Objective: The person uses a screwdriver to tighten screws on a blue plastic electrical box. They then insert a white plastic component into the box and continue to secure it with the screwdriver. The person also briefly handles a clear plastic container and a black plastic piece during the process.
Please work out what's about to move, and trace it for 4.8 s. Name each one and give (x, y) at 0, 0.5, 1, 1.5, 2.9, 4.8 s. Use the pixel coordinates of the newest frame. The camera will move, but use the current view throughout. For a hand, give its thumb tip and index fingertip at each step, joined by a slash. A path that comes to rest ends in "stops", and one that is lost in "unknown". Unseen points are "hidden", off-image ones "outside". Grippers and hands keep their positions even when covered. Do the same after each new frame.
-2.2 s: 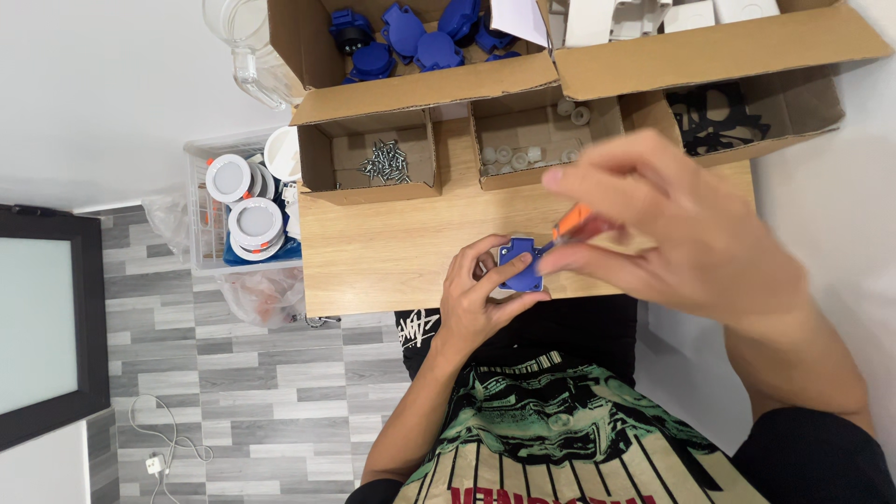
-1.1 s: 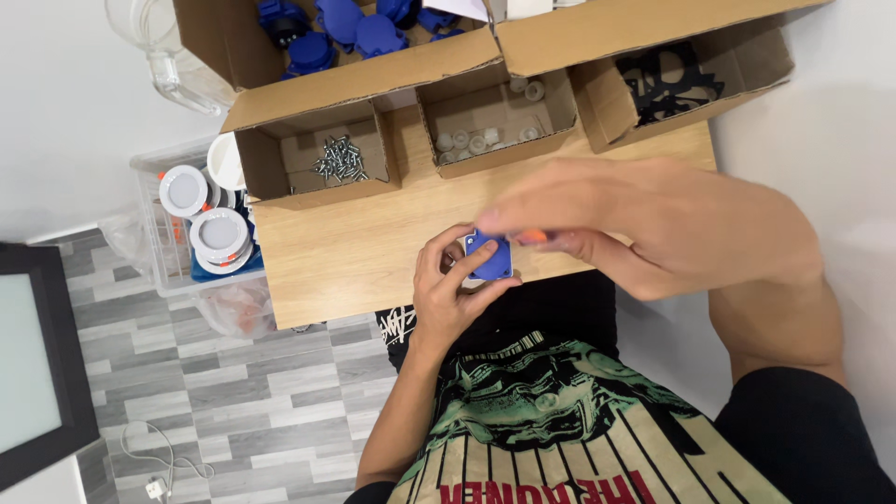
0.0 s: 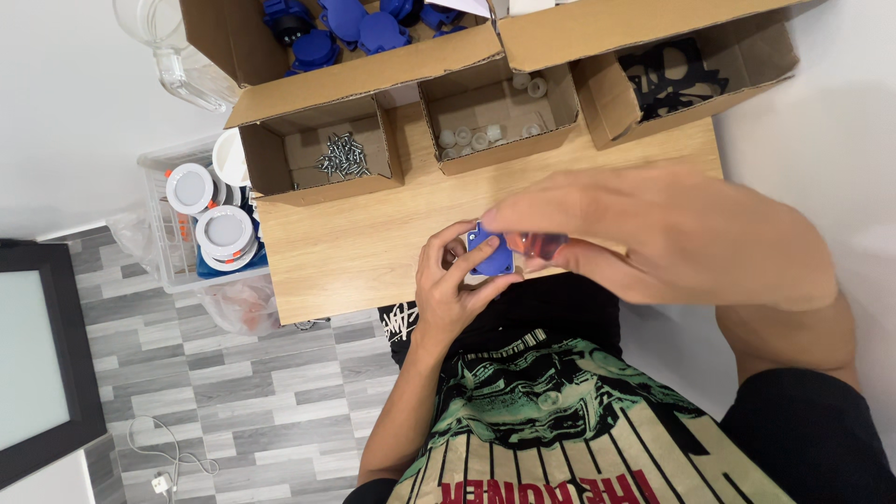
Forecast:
blue-lidded electrical socket box: (489, 252) (487, 244) (486, 250) (480, 250) (446, 317) (446, 317)
orange-handled screwdriver: (529, 245) (528, 236) (520, 248) (520, 246) (595, 178) (637, 183)
clear ribbed jug with handle: (171, 42) (171, 42) (171, 42) (171, 42) (157, 45) (392, 383)
left hand: (518, 276)/(493, 240) (518, 276)/(487, 243) (518, 275)/(493, 240) (514, 274)/(490, 248) (202, 58)/(198, 87) outside
right hand: (552, 253)/(496, 223) (468, 260)/(510, 202) (533, 260)/(487, 219) (484, 266)/(508, 215) (649, 182)/(652, 180) (652, 179)/(647, 182)

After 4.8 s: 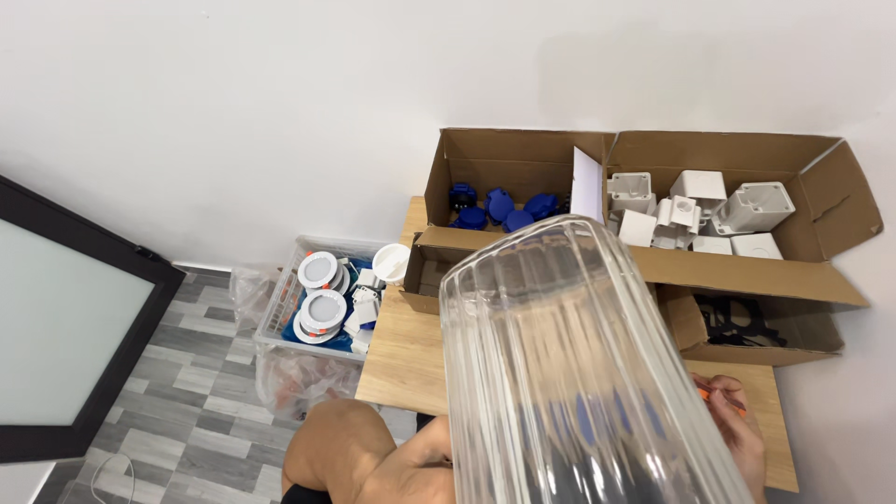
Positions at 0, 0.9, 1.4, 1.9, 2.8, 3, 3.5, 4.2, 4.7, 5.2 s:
orange-handled screwdriver: (701, 393) hidden hidden (702, 390) (665, 373) (665, 372) (662, 374) (657, 376) (659, 378) (651, 381)
clear ribbed jug with handle: (577, 375) hidden hidden (557, 378) (361, 171) (384, 187) (399, 189) (413, 194) stops

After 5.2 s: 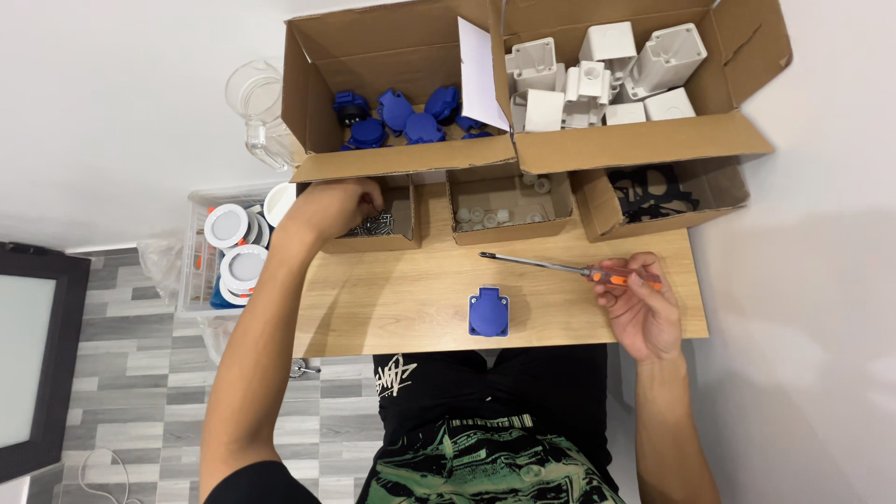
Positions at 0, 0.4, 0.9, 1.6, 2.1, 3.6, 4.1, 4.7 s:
orange-handled screwdriver: (578, 272) (581, 272) (576, 277) (564, 283) (629, 284) (551, 267) (534, 274) (534, 275)
small silver screw: hidden (388, 248) (453, 268) (455, 277) (474, 308) (509, 299) (510, 298) (506, 310)
left hand: (368, 212)/(378, 211) (389, 253)/(388, 245) (461, 275)/(455, 266) (459, 279)/(458, 273) (481, 341)/(479, 290) (514, 338)/(502, 290) stops
right hand: (632, 276)/(632, 267) (635, 277)/(634, 266) (631, 280)/(632, 269) (615, 289)/(622, 275) (709, 281)/(739, 238) (508, 281)/(544, 222) (562, 280)/(498, 226) (481, 315)/(520, 254)

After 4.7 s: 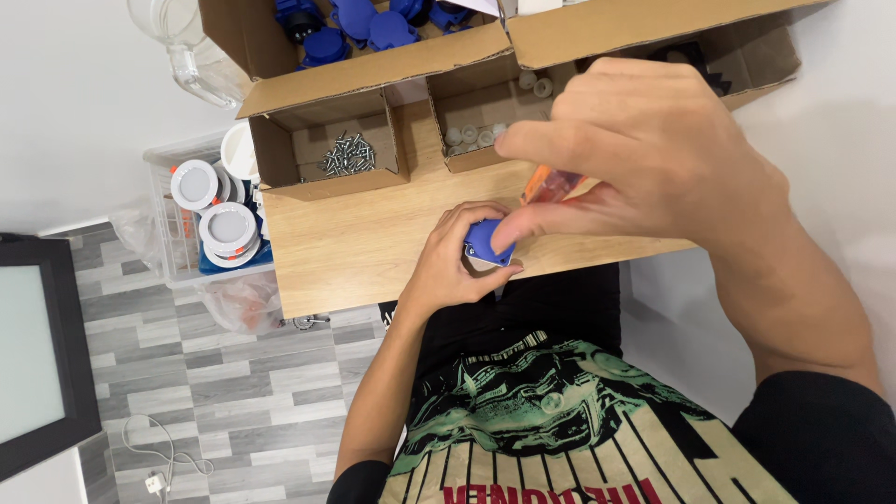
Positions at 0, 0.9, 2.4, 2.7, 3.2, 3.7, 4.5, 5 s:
orange-handled screwdriver: (543, 190) (538, 186) (550, 215) (543, 187) (542, 203) (536, 209) (536, 203) (566, 225)
small silver screw: (513, 238) (508, 256) (519, 289) (533, 271) (529, 247) hidden hidden (504, 203)
right hand: (483, 248)/(524, 166) (489, 182)/(517, 132) (540, 231)/(509, 154) (472, 208)/(505, 128) (570, 197)/(494, 159) (474, 251)/(526, 178) (483, 216)/(517, 174) (572, 230)/(540, 221)

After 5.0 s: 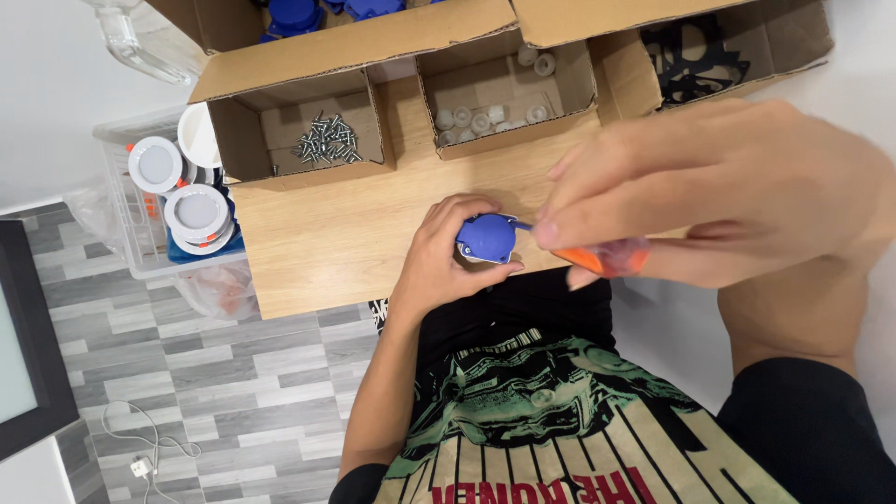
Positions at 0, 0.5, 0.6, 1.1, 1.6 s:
orange-handled screwdriver: (584, 249) (560, 247) (570, 249) (562, 212) (632, 153)
small silver screw: (511, 221) (500, 224) (499, 224) (491, 226) (504, 220)
right hand: (589, 253)/(554, 246) (510, 273)/(534, 215) (587, 256)/(530, 238) (544, 233)/(542, 195) (668, 160)/(649, 111)

